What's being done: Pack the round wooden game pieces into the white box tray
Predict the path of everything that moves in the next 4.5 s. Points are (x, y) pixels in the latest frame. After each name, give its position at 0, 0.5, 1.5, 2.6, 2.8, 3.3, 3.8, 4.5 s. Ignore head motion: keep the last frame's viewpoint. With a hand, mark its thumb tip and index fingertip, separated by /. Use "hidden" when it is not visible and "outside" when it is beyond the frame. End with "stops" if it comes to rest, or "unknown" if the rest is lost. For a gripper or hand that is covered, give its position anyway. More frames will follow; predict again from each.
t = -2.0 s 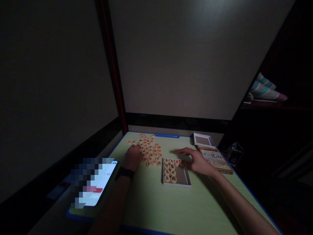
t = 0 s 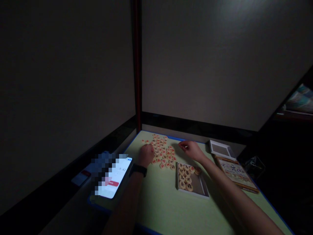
round wooden game piece: (147, 142) (147, 142) (147, 142) (147, 142) (146, 139) (156, 135) (189, 153) hidden
left hand: (150, 151)/(153, 152) (150, 150)/(152, 150) (175, 157)/(174, 161) (176, 165)/(174, 167) (175, 166)/(173, 167) (167, 150)/(169, 152) (190, 150)/(189, 152) (187, 150)/(187, 157)
right hand: (183, 148)/(177, 148) (174, 152)/(172, 154) (177, 148)/(173, 148) (152, 141)/(150, 142) (149, 142)/(147, 143) (157, 137)/(154, 133) (189, 155)/(186, 150) (197, 181)/(190, 178)

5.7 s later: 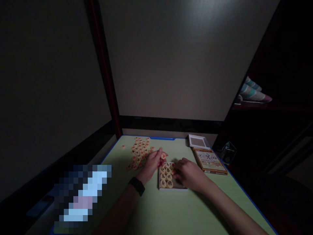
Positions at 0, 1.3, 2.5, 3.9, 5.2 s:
round wooden piece with red character: (163, 155) (169, 166) hidden (174, 172) (174, 172)
left hand: (164, 148)/(167, 156) (172, 154)/(167, 166) (163, 149)/(165, 157) (149, 146)/(145, 153) (147, 157)/(148, 157)
right hand: (175, 173)/(176, 174) (170, 169)/(168, 165) (175, 173)/(176, 172) (181, 158)/(182, 162) (177, 161)/(180, 166)

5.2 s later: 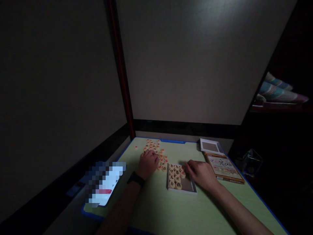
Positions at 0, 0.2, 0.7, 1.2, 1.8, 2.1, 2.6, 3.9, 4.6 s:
round wooden piece with red character: hidden hidden hidden hidden (158, 153) (169, 157) (184, 165) hidden hidden
left hand: (157, 158)/(158, 158) (157, 158)/(158, 158) (157, 159)/(158, 156) (157, 157)/(157, 156) (157, 154)/(159, 152) (171, 161)/(170, 156) (177, 165)/(175, 162) (168, 158)/(169, 160) (169, 158)/(169, 160)
right hand: (186, 164)/(189, 170) (187, 164)/(189, 169) (186, 164)/(189, 170) (186, 164)/(189, 170) (186, 163)/(189, 169) (184, 165)/(180, 159) (186, 167)/(180, 166) (192, 174)/(190, 176) (192, 176)/(189, 176)

